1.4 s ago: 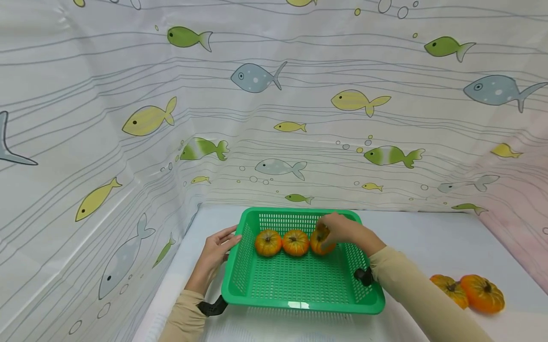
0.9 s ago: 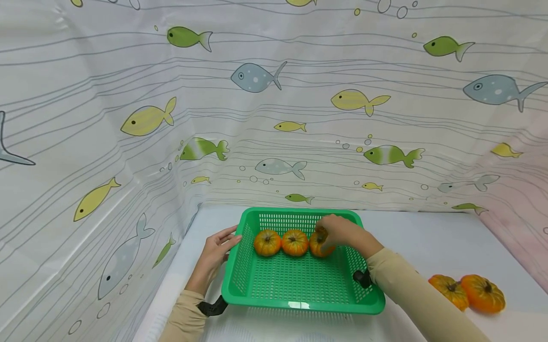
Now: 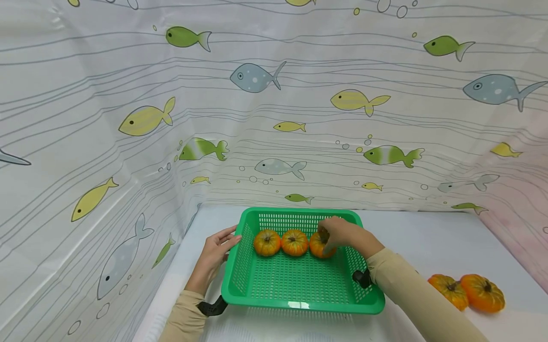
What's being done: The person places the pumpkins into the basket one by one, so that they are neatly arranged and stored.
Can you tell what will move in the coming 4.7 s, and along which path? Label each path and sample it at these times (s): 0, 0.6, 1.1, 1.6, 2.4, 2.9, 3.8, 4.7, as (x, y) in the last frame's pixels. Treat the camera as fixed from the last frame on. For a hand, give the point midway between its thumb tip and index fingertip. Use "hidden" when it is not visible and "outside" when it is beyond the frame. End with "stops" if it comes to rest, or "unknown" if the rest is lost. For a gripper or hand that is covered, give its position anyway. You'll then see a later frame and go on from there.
small orange pumpkin: (404, 287) (404, 287) (404, 287) (404, 287) (404, 287) (404, 287) (407, 282) (406, 265)
right hand: (317, 247) (316, 244) (316, 232) (333, 226) (372, 238) (389, 271) (397, 282) (397, 266)

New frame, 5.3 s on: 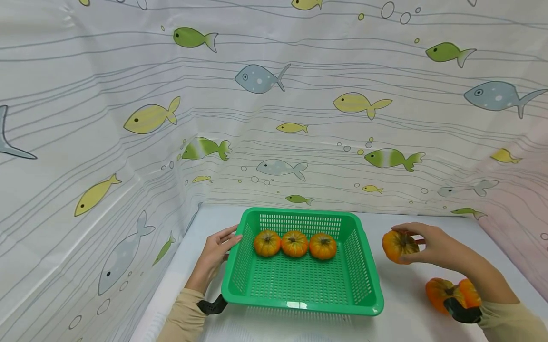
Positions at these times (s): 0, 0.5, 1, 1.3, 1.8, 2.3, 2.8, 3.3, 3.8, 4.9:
small orange pumpkin: (400, 246) (383, 239) (358, 239) (342, 242) (318, 248) (298, 255) (282, 264) (272, 274) (267, 274) (267, 274)
right hand: (390, 247) (375, 239) (349, 238) (333, 243) (307, 251) (287, 258) (273, 267) (263, 276) (259, 275) (259, 270)

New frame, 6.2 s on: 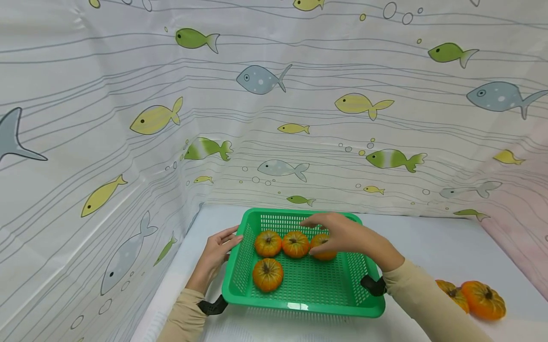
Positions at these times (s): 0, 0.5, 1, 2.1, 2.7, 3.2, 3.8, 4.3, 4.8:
small orange pumpkin: (453, 294) (453, 294) (453, 294) (447, 297) (444, 295) (433, 285) (417, 268) (401, 256) (381, 249)
right hand: (300, 241) (337, 240) (380, 258) (435, 294) (435, 294) (423, 285) (406, 268) (391, 258) (370, 250)

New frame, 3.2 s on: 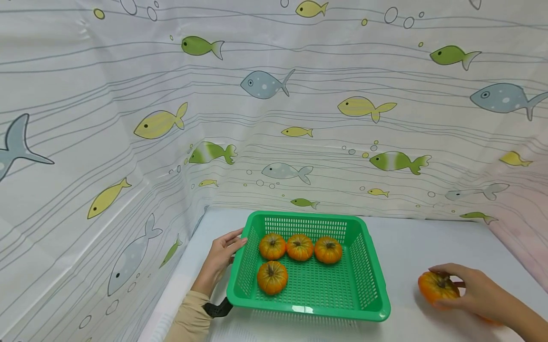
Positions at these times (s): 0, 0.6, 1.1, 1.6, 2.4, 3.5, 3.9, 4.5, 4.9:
small orange pumpkin: (438, 288) (422, 270) (405, 259) (385, 251) (347, 255) (310, 264) (303, 273) (299, 275) (299, 275)
right hand: (428, 288) (411, 271) (396, 260) (374, 253) (336, 260) (302, 269) (297, 277) (292, 280) (292, 281)

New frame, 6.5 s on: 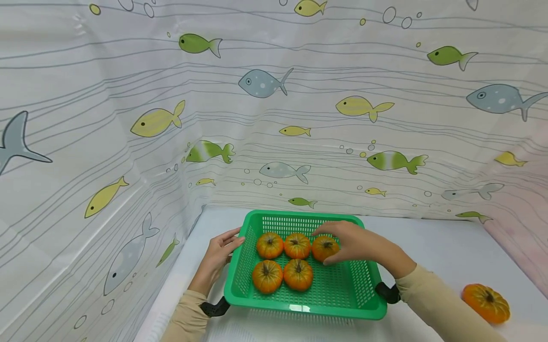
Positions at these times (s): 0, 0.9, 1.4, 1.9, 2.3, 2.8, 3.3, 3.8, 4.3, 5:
small orange pumpkin: (486, 303) (486, 303) (486, 303) (486, 303) (486, 303) (485, 303) (480, 303) (462, 294) (439, 282) (404, 268)
right hand: (313, 252) (358, 247) (398, 261) (448, 279) (468, 290) (475, 296) (468, 294) (450, 284) (429, 278) (395, 267)

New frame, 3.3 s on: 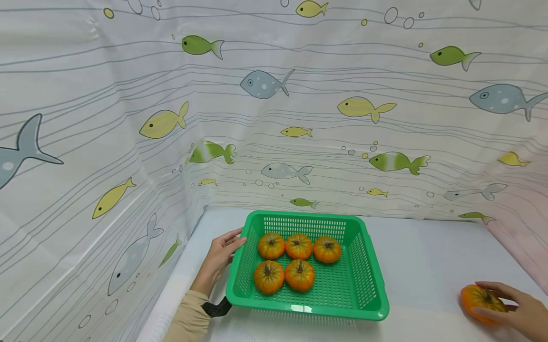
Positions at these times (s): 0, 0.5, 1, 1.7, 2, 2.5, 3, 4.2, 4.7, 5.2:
small orange pumpkin: (483, 304) (465, 294) (441, 283) (406, 268) (394, 260) (380, 252) (359, 255) (328, 272) (329, 279) (329, 279)
right hand: (471, 295) (453, 285) (431, 279) (397, 268) (383, 261) (370, 254) (346, 259) (321, 277) (319, 285) (319, 283)

